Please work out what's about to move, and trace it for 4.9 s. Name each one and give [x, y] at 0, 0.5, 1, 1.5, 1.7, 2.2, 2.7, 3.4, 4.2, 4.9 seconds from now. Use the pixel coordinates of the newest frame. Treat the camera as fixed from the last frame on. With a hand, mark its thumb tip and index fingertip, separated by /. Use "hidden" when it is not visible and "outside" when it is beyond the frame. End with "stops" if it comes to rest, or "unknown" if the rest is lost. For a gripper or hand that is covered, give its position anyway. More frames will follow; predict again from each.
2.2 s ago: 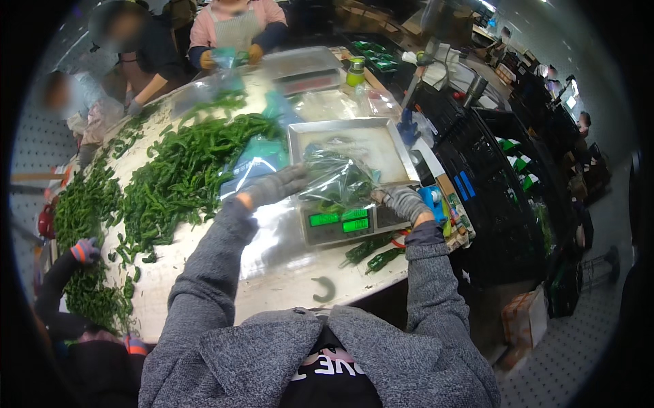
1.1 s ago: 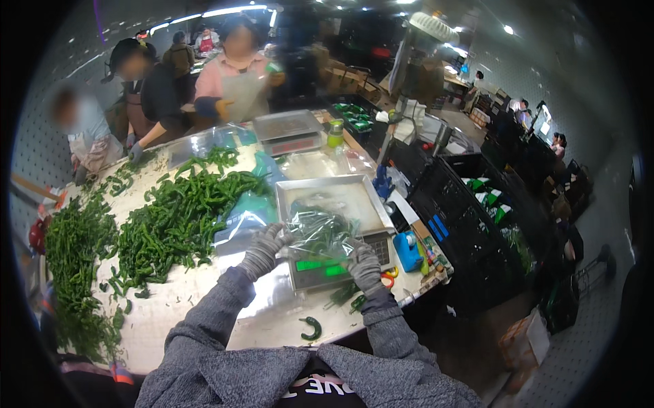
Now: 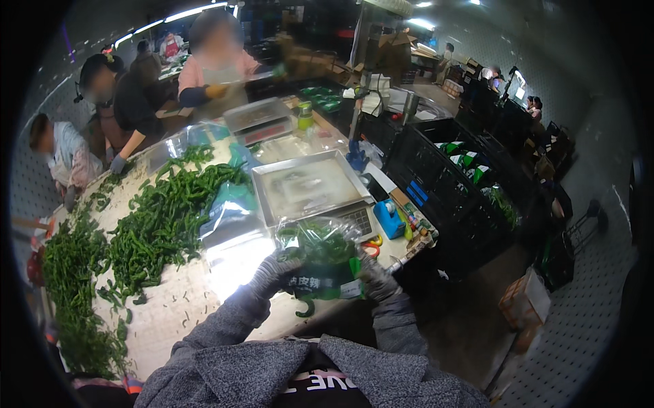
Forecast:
filled pepper bag with green label: [321, 259] [327, 258] [335, 255] [339, 258] [339, 260] [340, 260] [352, 262] [400, 247] [497, 160] hidden
left hand: [302, 267]/[304, 253] [307, 266]/[315, 261] [318, 262]/[325, 253] [316, 260]/[326, 252] [306, 252]/[324, 250] [321, 266]/[330, 255] [326, 264]/[334, 260] [392, 250]/[390, 232] [345, 280]/[346, 277] [344, 303]/[339, 297]
right hand: [352, 270]/[354, 247] [362, 257]/[360, 249] [369, 264]/[369, 248] [377, 266]/[373, 254] [378, 266]/[374, 257] [379, 267]/[377, 255] [379, 283]/[377, 267] [423, 263]/[418, 252] [515, 156]/[513, 156] [495, 176]/[493, 172]

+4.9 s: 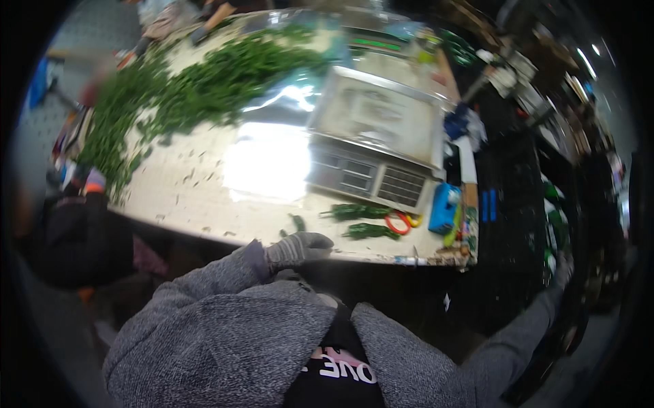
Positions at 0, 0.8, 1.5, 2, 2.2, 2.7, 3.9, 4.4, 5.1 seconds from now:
clear bag with blue-teal label: hidden hidden hidden hidden hidden hidden hidden [234, 130] [261, 126]
curved green pepper: [298, 223] [298, 243] [257, 171] [238, 132] [238, 132] [238, 132] hidden hidden hidden
left hand: [329, 256]/[331, 247] [268, 192]/[266, 184] [269, 182]/[267, 180] [266, 179]/[265, 173] [217, 158]/[216, 153] [228, 148]/[225, 134] [214, 203]/[214, 194] [216, 178]/[204, 153] [252, 162]/[257, 159]
right hand: [561, 252]/[562, 247] [299, 234]/[307, 225] [278, 210]/[279, 206] [284, 190]/[285, 187] [288, 189]/[289, 186] [297, 191]/[298, 186] [289, 184]/[289, 181] [278, 167]/[281, 166] [258, 188]/[264, 181]

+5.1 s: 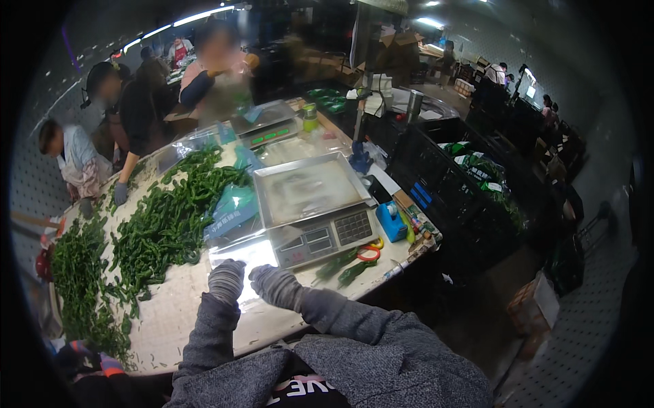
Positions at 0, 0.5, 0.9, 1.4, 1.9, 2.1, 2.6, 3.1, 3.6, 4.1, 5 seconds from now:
clear bag with blue-teal label: [239, 240] [245, 240] [232, 255] [215, 279] [199, 286] [173, 299] [119, 305] [169, 324] [169, 325] [165, 330] [164, 328]
small wrinkled green pepper: hidden hidden hidden hidden hidden hidden hidden hidden [185, 242] outside hidden
left hand: [241, 273]/[243, 269] [250, 284]/[249, 271] [257, 295]/[241, 275] [198, 291]/[198, 283] [228, 308]/[228, 288] [240, 316]/[239, 296] [183, 342]/[172, 330] [213, 354]/[200, 339] [215, 352]/[207, 341] stops
right hand: [259, 287]/[260, 281] [257, 278]/[254, 267] [252, 288]/[244, 287] [264, 314]/[263, 310] [230, 311]/[230, 303] [193, 283]/[191, 274] [173, 330]/[163, 322] [187, 239]/[196, 228] [180, 249]/[182, 236] [176, 380]/[160, 366] [157, 268]/[154, 263]

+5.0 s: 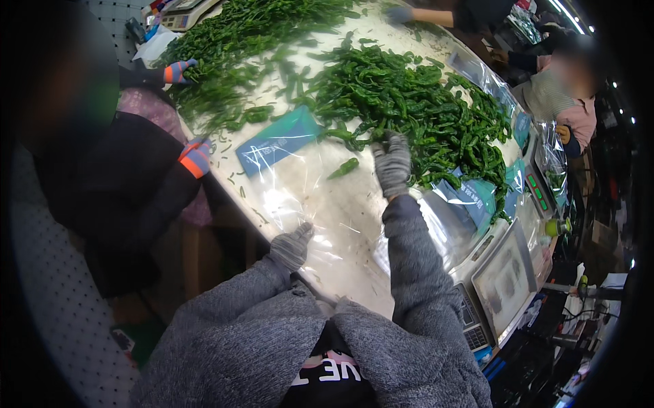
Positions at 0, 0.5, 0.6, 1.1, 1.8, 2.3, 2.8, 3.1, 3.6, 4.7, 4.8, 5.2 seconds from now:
clear bag with blue-teal label: [298, 184] [301, 182] [302, 183] [297, 184] [300, 186] [301, 185] [301, 185] [301, 185] [300, 184] [306, 210] stops
handful of green peppers: hidden hidden hidden hidden hidden hidden hidden [447, 176] [425, 201] [302, 215] [294, 218] [305, 209]
left hand: [303, 242]/[310, 229] [302, 245]/[309, 229] [300, 248]/[308, 234] [298, 248]/[306, 236] [298, 249]/[307, 235] [297, 243]/[307, 229] [300, 240]/[309, 229] [299, 239]/[308, 230] [303, 234]/[314, 221] [324, 251]/[351, 229] [318, 248]/[344, 222] [321, 267]/[336, 263]
right hand: [374, 142]/[378, 134] [319, 135]/[331, 113] [334, 110]/[351, 88] [371, 142]/[369, 124] [447, 139]/[466, 140] [384, 166]/[389, 146] [431, 193]/[447, 170] [440, 181]/[449, 168] [424, 194]/[426, 183] [332, 230]/[328, 221] [352, 236]/[348, 231] [372, 178]/[415, 172]

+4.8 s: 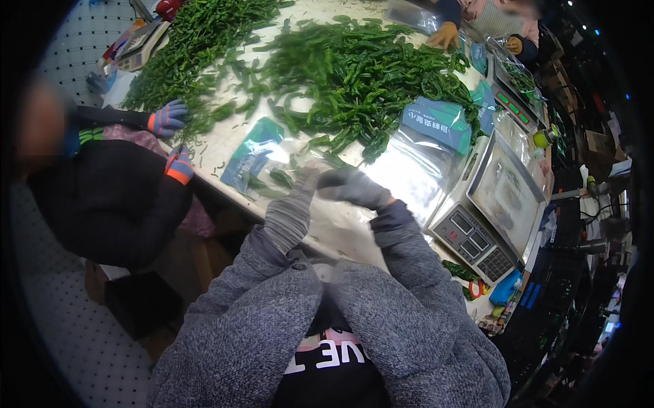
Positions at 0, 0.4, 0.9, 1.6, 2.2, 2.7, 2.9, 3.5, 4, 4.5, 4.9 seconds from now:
clear bag with blue-teal label: [278, 171] [282, 172] [281, 171] [282, 169] [281, 163] [282, 160] [280, 161] [278, 166] [260, 156] [273, 157] [268, 158]
handful of green peppers: hidden [365, 123] [378, 130] [335, 198] [288, 161] hidden hidden hidden hidden hidden hidden
handful of green peppers: hidden hidden hidden hidden [382, 98] [374, 102] [375, 98] [365, 197] [277, 152] hidden hidden
few curled green peppers: hidden hidden hidden [362, 139] [362, 139] [362, 139] [362, 139] [362, 139] [362, 139] [365, 135] [338, 163]
left hand: [303, 205]/[317, 172] [313, 225]/[327, 218] [306, 227]/[306, 223] [304, 204]/[315, 168] [310, 204]/[322, 169] [309, 206]/[323, 174] [311, 208]/[324, 174] [312, 197]/[320, 162] [283, 180]/[273, 137] [284, 184]/[283, 143] [279, 182]/[281, 142]
right hand: [329, 182]/[326, 181] [339, 133]/[378, 116] [368, 137]/[380, 123] [324, 199]/[319, 182] [369, 120]/[373, 94] [369, 119]/[363, 102] [371, 118]/[366, 98] [376, 208]/[367, 197] [268, 158]/[265, 143] [357, 149]/[360, 125] [335, 172]/[342, 156]

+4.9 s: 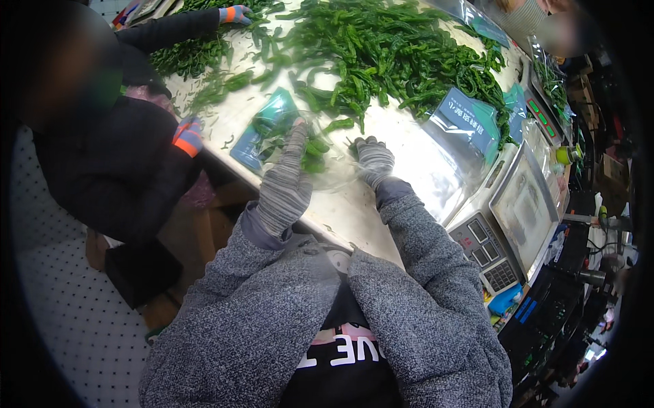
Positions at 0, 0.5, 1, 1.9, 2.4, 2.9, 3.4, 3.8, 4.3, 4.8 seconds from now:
clear bag with blue-teal label: [288, 143] [282, 143] [272, 134] [286, 137] [286, 138] [278, 137] [274, 132] [279, 131] [289, 134] [281, 135]
few curled green peppers: [360, 148] [346, 176] hidden hidden hidden hidden hidden hidden hidden hidden
handful of green peppers: hidden hidden hidden [356, 112] [397, 125] [335, 158] [296, 133] [299, 133] [301, 142] [304, 147]
left hand: [297, 170]/[304, 127] [324, 185]/[330, 141] [305, 160]/[288, 120] [323, 205]/[342, 186] [326, 186]/[338, 151] [324, 165]/[320, 124] [286, 150]/[281, 103] [276, 155]/[277, 104] [279, 157]/[282, 112] [296, 173]/[304, 136]
right hand: [355, 157]/[364, 141] [343, 190]/[337, 171] [331, 121]/[327, 114] [362, 126]/[359, 106] [400, 125]/[406, 112] [337, 179]/[326, 149] [305, 154]/[308, 122] [322, 139]/[319, 130] [375, 135]/[370, 117] [346, 133]/[352, 104]

